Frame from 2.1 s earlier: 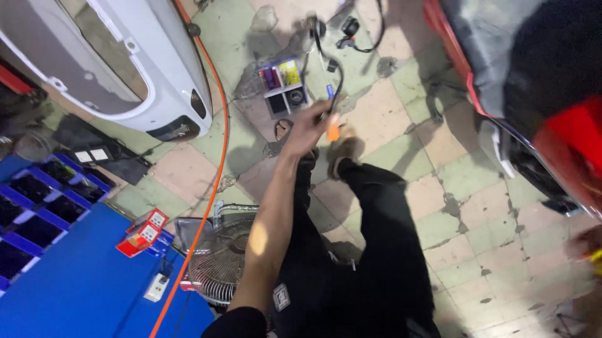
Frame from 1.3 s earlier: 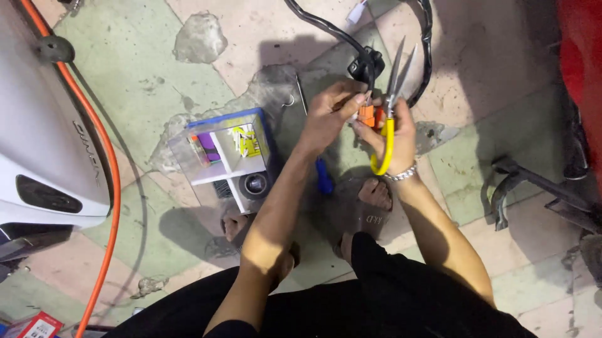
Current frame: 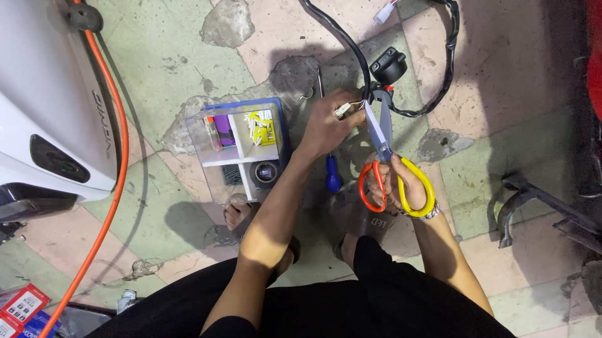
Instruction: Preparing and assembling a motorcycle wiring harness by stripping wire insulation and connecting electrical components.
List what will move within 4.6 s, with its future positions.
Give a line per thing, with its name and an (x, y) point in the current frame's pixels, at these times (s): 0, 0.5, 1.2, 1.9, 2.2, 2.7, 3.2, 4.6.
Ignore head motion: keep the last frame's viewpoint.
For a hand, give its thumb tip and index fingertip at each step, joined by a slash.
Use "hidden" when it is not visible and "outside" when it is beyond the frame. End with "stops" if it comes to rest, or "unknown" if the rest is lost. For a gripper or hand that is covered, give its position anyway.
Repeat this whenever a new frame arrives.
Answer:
scissors with yellow and orange handles: (388, 157) (371, 156) (390, 143) (460, 173) stops
black wiring harness with orange connector: (350, 42) (335, 42) (335, 47) (355, 41) (344, 47) (406, 68) (401, 54) (372, 49)
white connector with yellow and black wires: (343, 110) (344, 121) (356, 143) (361, 128) (363, 112) (368, 68) outside hidden
left hand: (366, 107)/(363, 97) (362, 117)/(362, 107) (368, 131)/(370, 129) (374, 128)/(369, 126) (362, 126)/(355, 128) (386, 44)/(384, 51) outside (344, 32)/(350, 9)
right hand: (402, 148)/(373, 178) (369, 148)/(358, 165) (391, 122)/(376, 153) (368, 134)/(369, 123) (368, 128)/(366, 118) (413, 118)/(409, 102) (409, 137)/(405, 127) (427, 130)/(434, 156)

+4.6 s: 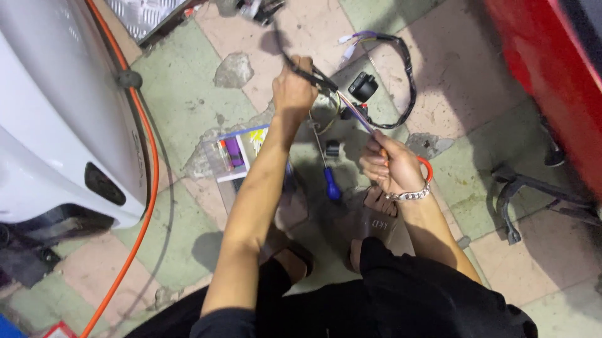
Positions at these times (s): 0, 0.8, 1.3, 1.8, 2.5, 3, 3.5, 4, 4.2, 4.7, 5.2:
scissors with yellow and orange handles: (421, 165) (421, 165) (396, 161) (405, 178) (361, 144) (418, 63) (423, 68) (422, 77) (418, 116) (369, 178) (353, 170)
black wiring harness with orange connector: (325, 83) (368, 61) (367, 74) (371, 91) (368, 86) (367, 87) (281, 133) (274, 94) stops
black wiring harness with red-button switch: (412, 83) (412, 83) (412, 83) (412, 83) (412, 83) (412, 83) (412, 83) (408, 108) (393, 140) (383, 143) (379, 146)
white connector with purple wires: (349, 52) (349, 52) (349, 52) (349, 52) (349, 52) (349, 52) (349, 52) (339, 97) (335, 114) (326, 152) (318, 158)
left hand: (308, 77)/(308, 60) (348, 103)/(351, 106) (344, 116)/(348, 118) (340, 121)/(353, 114) (338, 117)/(339, 110) (371, 49)/(357, 44) (303, 41)/(301, 35) (358, 82)/(362, 83) (349, 110)/(362, 103) (334, 141)/(337, 139) (323, 148)/(326, 148)
right hand: (376, 132)/(385, 151) (362, 100)/(358, 99) (401, 171)/(413, 160) (408, 211)/(415, 173) (347, 154)/(350, 160) (397, 76)/(421, 62) (418, 91)/(424, 68) (417, 97)/(425, 74) (402, 131)/(414, 116) (368, 188)/(363, 194) (347, 179)/(344, 182)

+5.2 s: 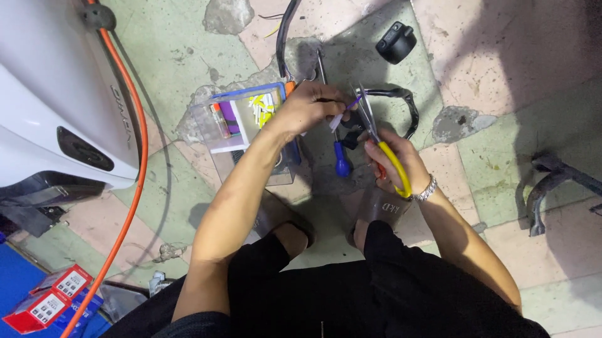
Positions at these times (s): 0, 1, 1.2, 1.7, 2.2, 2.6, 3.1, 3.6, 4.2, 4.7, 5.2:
scissors with yellow and orange handles: (378, 143) (430, 155) (407, 160) (403, 172) (408, 175) (414, 171) (412, 164) (449, 158) (441, 146) (489, 119) (489, 86)
black wiring harness with red-button switch: (413, 108) (417, 104) (416, 106) (447, 88) (472, 82) (478, 82) (473, 93) (462, 112) (478, 123) (459, 155) (459, 142)
white connector with purple wires: (336, 121) (338, 115) (341, 131) (379, 136) (400, 136) hidden hidden hidden (412, 184) (457, 152) (481, 149)
left hand: (343, 107)/(347, 107) (354, 96)/(336, 109) (351, 108)/(359, 94) (387, 112)/(390, 107) (403, 114)/(403, 105) (415, 118)/(412, 109) (411, 132)/(417, 124) (414, 160)/(413, 156) (411, 133)/(413, 136) (417, 142)/(408, 149) (415, 137)/(420, 122)
right hand: (368, 145)/(363, 147) (416, 159)/(411, 156) (400, 164)/(392, 160) (409, 179)/(389, 182) (407, 180)/(391, 175) (414, 175)/(394, 167) (412, 160)/(392, 171) (454, 146)/(431, 167) (412, 153)/(427, 139) (463, 111)/(473, 112) (456, 113)/(461, 96)

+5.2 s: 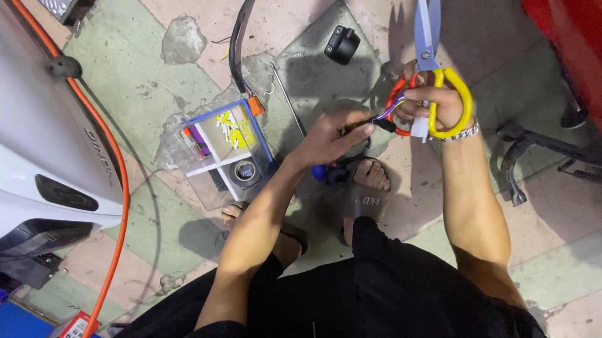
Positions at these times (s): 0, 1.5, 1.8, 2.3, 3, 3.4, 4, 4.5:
scissors with yellow and orange handles: (429, 68) (414, 96) (417, 119) (407, 152) (396, 162) (391, 160) (394, 110) (397, 108)
black wiring harness with red-button switch: (365, 125) (364, 123) (368, 123) (362, 130) (361, 132) (356, 134) (350, 136) (346, 135)
white connector with purple wires: (420, 128) (345, 58) (369, 55) (380, 56) (377, 58) (376, 64) (352, 57) (316, 68)
left hand: (369, 127)/(373, 113) (355, 104)/(361, 103) (360, 106)/(369, 109) (358, 107)/(363, 94) (356, 108)/(362, 97) (352, 109)/(360, 100) (349, 108)/(351, 100) (332, 103)/(333, 102)
right hand: (406, 98)/(407, 82) (374, 106)/(401, 94) (395, 122)/(410, 115) (395, 161)/(405, 144) (382, 167)/(385, 165) (376, 165)/(382, 166) (359, 128)/(379, 106) (355, 116)/(380, 100)

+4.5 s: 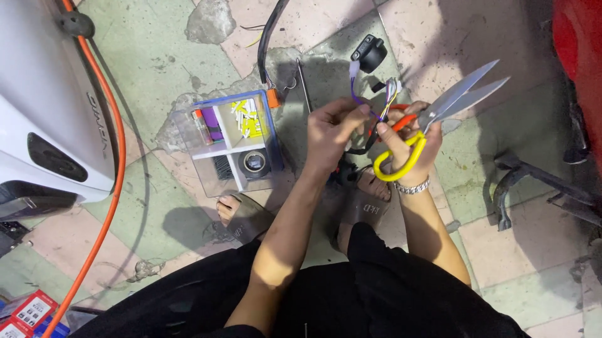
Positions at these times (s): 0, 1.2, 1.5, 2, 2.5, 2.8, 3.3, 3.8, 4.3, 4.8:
scissors with yellow and orange handles: (423, 122) (403, 109) (403, 112) (406, 125) (405, 140) (408, 146) (390, 156) (400, 137) (345, 148) (343, 144)
black wiring harness with red-button switch: (370, 141) (360, 136) (359, 141) (345, 140) (351, 166) (341, 158) (341, 158) (334, 148) (322, 145) (321, 143)
white connector with yellow and black wires: hidden (360, 116) (365, 120) (359, 126) (364, 142) (362, 98) (360, 99) (329, 78) (301, 71) (305, 76)
white connector with purple wires: (355, 69) (366, 71) (368, 71) (398, 76) (391, 93) (388, 92) (370, 100) (337, 71) (304, 59) (306, 61)
left hand: (365, 106)/(364, 105) (344, 94)/(355, 74) (364, 104)/(369, 78) (332, 100)/(327, 117) (358, 133)/(360, 130) (362, 112)/(356, 124) (366, 112)/(356, 122) (344, 90)/(339, 90) (317, 78)/(309, 74) (318, 78)/(311, 73)
right hand: (380, 123)/(408, 112) (369, 118)/(391, 105) (367, 124)/(390, 110) (362, 138)/(396, 116) (370, 150)/(392, 131) (367, 150)/(381, 140) (363, 158)/(366, 148) (375, 138)/(387, 131) (337, 151)/(328, 154) (334, 141)/(328, 149)

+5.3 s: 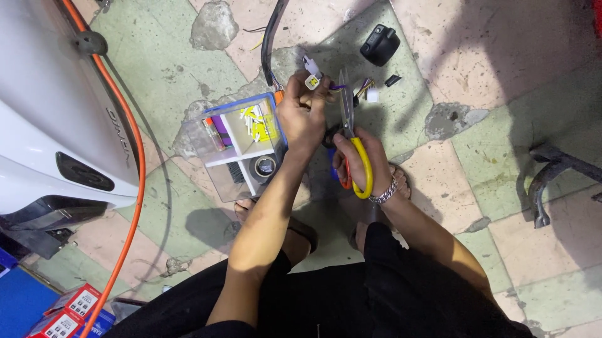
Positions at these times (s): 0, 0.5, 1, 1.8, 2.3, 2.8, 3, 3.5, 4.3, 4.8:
scissors with yellow and orange handles: (350, 136) (374, 150) (455, 164) (419, 175) (415, 160) (428, 129) (409, 140) (410, 155) (405, 155) (404, 155)
black wiring harness with red-button switch: (331, 137) (342, 145) (342, 145) (348, 151) (360, 167) (364, 154) (362, 152) (365, 152) stops
white connector with yellow and black wires: (312, 83) (308, 72) (368, 82) (364, 79) stops
white connector with purple wires: (311, 67) (311, 59) (370, 58) stops
left hand: (325, 79)/(317, 76) (325, 72)/(322, 69) (357, 88)/(340, 66) (371, 200)/(368, 194) (390, 165)/(383, 163) (386, 134)/(382, 126) (386, 128)/(382, 122) (387, 123)/(384, 123) (386, 124)/(384, 125) (383, 128)/(380, 135)
right hand: (338, 136)/(338, 145) (354, 140)/(357, 157) (434, 161)/(440, 158) (389, 188)/(408, 171) (387, 168)/(407, 155) (391, 132)/(415, 119) (386, 145)/(403, 130) (394, 160)/(412, 143) (393, 157)/(412, 144) (393, 155)/(411, 141)

